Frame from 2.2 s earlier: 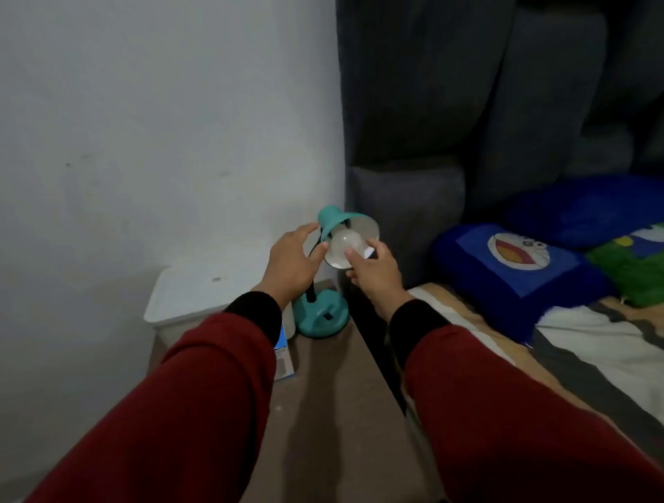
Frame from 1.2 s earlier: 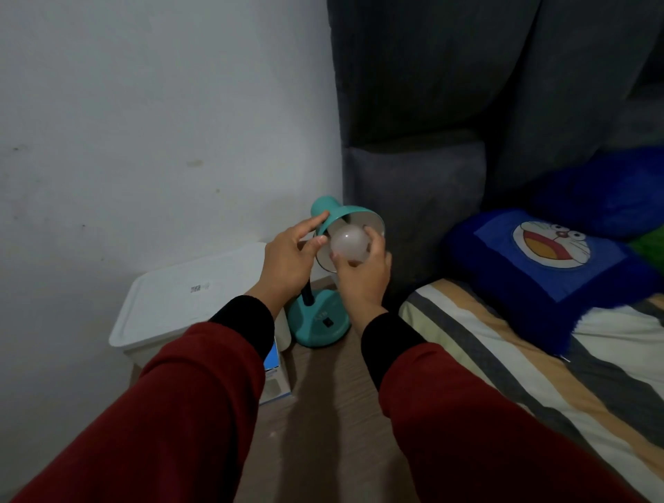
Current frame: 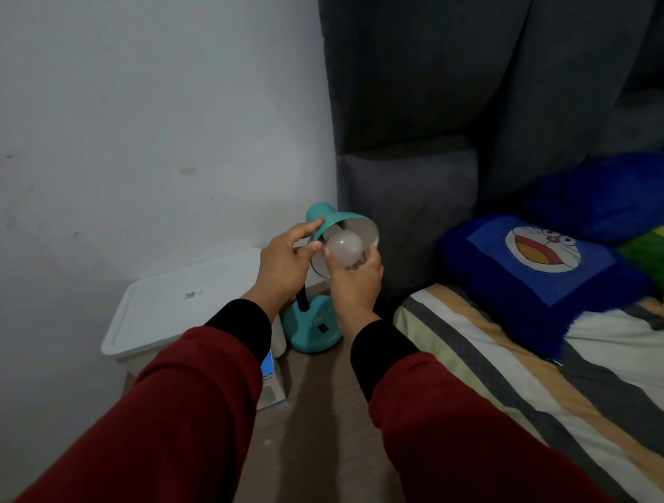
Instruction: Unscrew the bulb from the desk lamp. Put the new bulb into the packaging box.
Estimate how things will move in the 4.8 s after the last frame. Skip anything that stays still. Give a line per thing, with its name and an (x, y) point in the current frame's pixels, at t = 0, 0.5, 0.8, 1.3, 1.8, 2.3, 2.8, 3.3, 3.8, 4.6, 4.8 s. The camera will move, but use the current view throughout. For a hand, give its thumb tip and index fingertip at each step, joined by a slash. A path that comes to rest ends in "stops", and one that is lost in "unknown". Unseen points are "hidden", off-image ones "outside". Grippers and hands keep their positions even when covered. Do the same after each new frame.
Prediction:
white light bulb: (344, 247) (346, 245) (344, 246) (346, 242) (343, 247) (341, 252) (341, 261) (332, 318) (303, 387) (278, 409) (285, 404)
blue and white bulb packaging box: (270, 383) (270, 383) (270, 383) (270, 383) (270, 383) (270, 383) (270, 383) (270, 383) (270, 383) (260, 372) (260, 372)
left hand: (320, 241)/(323, 216) (319, 240)/(322, 215) (319, 241)/(322, 217) (318, 239)/(321, 215) (320, 239)/(322, 215) (319, 239)/(322, 216) (322, 253)/(310, 217) (264, 345)/(257, 318) (238, 395)/(242, 370) (240, 379)/(233, 362) (240, 379)/(228, 357)
right hand: (322, 250)/(362, 243) (330, 246)/(361, 232) (323, 246)/(359, 236) (330, 239)/(356, 229) (328, 247)/(354, 239) (321, 257)/(354, 241) (320, 272)/(350, 250) (318, 323)/(348, 294) (302, 401)/(318, 360) (276, 382)/(289, 348) (264, 375)/(272, 355)

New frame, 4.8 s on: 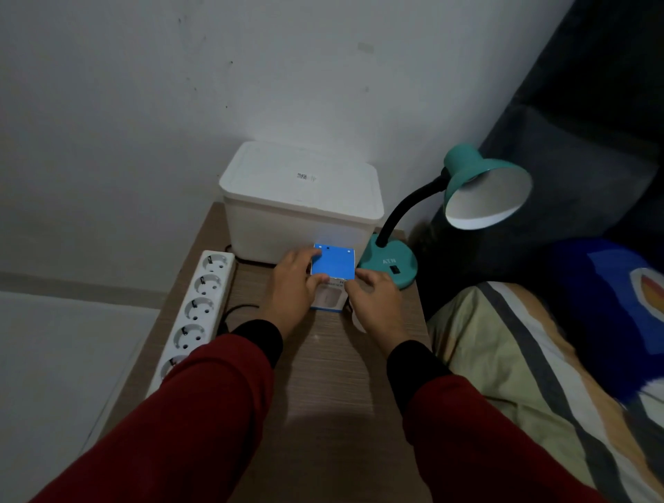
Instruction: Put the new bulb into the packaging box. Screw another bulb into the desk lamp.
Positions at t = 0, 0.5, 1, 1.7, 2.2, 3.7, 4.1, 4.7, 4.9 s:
white light bulb: hidden hidden (334, 263) (332, 260) (333, 260) (411, 263) (401, 263) (530, 229) (513, 207)
blue and white bulb packaging box: (332, 277) (335, 277) (333, 276) (331, 277) (330, 277) (336, 281) (336, 279) (351, 279) (351, 279)
left hand: (324, 272)/(317, 249) (323, 269)/(318, 246) (327, 272)/(324, 215) (331, 273)/(327, 215) (331, 270)/(328, 213) (326, 257)/(333, 238) (328, 270)/(332, 261) (463, 179)/(471, 150) (495, 172)/(508, 141)
right hand: (348, 279)/(356, 267) (357, 279)/(351, 271) (360, 255)/(354, 230) (324, 275)/(336, 246) (321, 269)/(339, 249) (430, 240)/(420, 244) (415, 243)/(412, 245) (502, 222)/(539, 211) (481, 204)/(513, 190)

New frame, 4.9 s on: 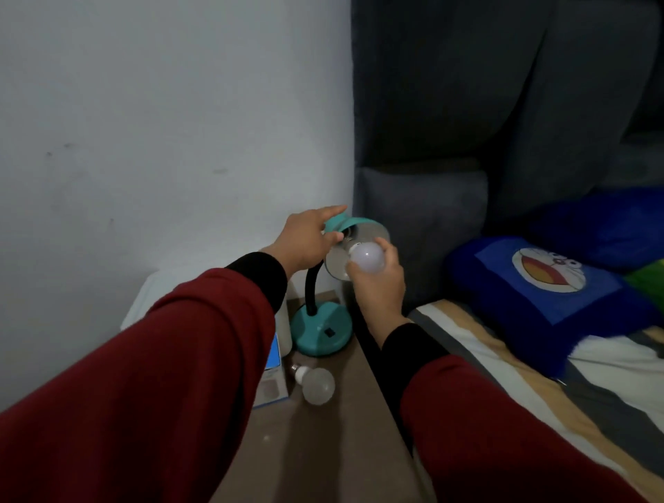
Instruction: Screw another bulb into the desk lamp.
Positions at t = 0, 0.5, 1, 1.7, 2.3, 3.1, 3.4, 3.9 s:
white light bulb: (366, 255) (355, 247) (350, 246) (357, 248) (359, 246) (357, 246) stops
left hand: (343, 233)/(346, 204) (341, 237)/(343, 218) stops
right hand: (345, 260)/(371, 237) (332, 237)/(357, 239) (348, 241)/(360, 248) (355, 239)/(358, 254) (356, 240)/(367, 250) (359, 238)/(355, 260) (360, 236)/(352, 263) (354, 239)/(354, 256)

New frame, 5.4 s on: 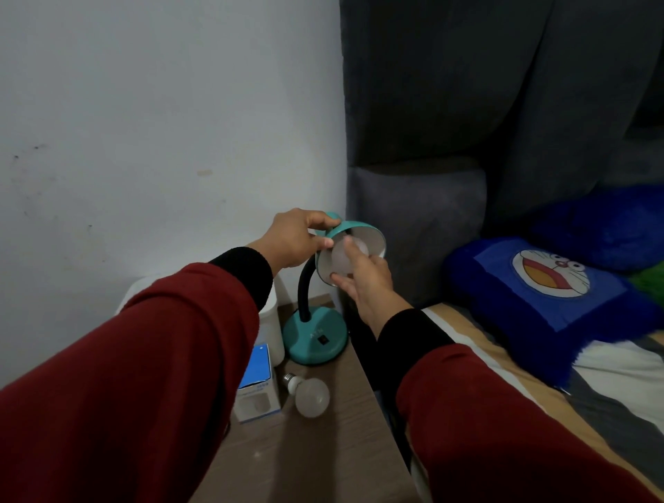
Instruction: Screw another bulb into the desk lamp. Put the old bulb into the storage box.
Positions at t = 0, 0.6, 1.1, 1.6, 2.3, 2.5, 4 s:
white storage box lid: (268, 300) (268, 300) (268, 300) (268, 300) (203, 296) (207, 295) (266, 447)
left hand: (332, 243)/(337, 222) (333, 242)/(338, 220) (301, 258)/(293, 243) (136, 315)/(113, 305) (147, 355)/(117, 311) (146, 349)/(120, 309) outside
right hand: (343, 240)/(353, 255) (341, 244)/(345, 262) (340, 291)/(362, 276) (301, 311)/(324, 284) (234, 340)/(248, 282) (236, 329)/(248, 276) outside/(323, 492)

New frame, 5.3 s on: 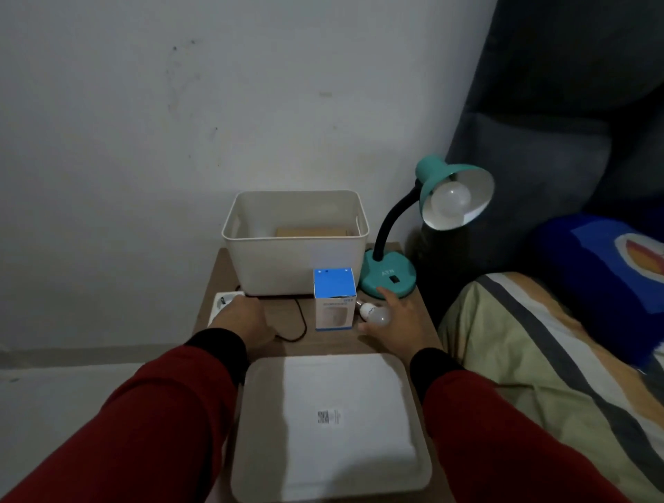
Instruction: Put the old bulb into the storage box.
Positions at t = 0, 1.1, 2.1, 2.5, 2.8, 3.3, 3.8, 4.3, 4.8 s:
white light bulb: (376, 314) (331, 197) (324, 222) (324, 222) (324, 222) (324, 222) (324, 222) hidden hidden
white storage box lid: (329, 420) (329, 420) (329, 420) (329, 420) (329, 420) (332, 389) (333, 367) (312, 248) (301, 211)
left hand: (272, 325)/(253, 314) (272, 209)/(262, 205) (267, 222)/(260, 213) (246, 223)/(235, 208) (266, 306)/(238, 276) (308, 471)/(262, 403) (302, 439)/(261, 399) (266, 288)/(219, 241) (269, 224)/(234, 196)
right hand: (360, 326)/(380, 287) (320, 209)/(326, 191) (330, 218)/(337, 204) (359, 224)/(365, 204) (365, 317)/(377, 271) (368, 447)/(396, 386) (376, 418)/(403, 375) (357, 274)/(389, 232) (324, 213)/(355, 203)

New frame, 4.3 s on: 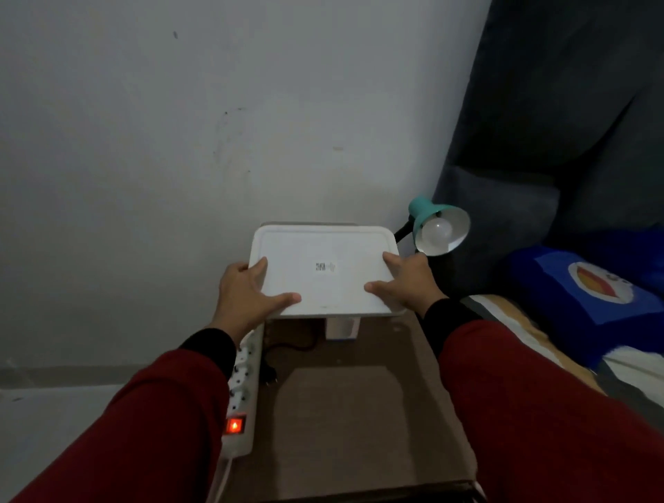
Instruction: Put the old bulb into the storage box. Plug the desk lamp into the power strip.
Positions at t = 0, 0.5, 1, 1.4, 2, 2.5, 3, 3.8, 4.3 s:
white storage box lid: (325, 269) (314, 241) stops
left hand: (298, 295)/(259, 259) (292, 248)/(262, 225) (296, 245)/(263, 232) (289, 247)/(264, 235) (253, 253)/(237, 250) (221, 280)/(200, 276) (225, 375)/(217, 364) (233, 390)/(229, 362) (233, 390)/(229, 363)
right hand: (367, 286)/(390, 255) (337, 240)/(360, 233) (334, 236)/(358, 242) (342, 245)/(357, 240) (349, 248)/(358, 244) (305, 285)/(315, 274) (265, 372)/(272, 353) (257, 388)/(270, 353) (268, 381)/(270, 353)

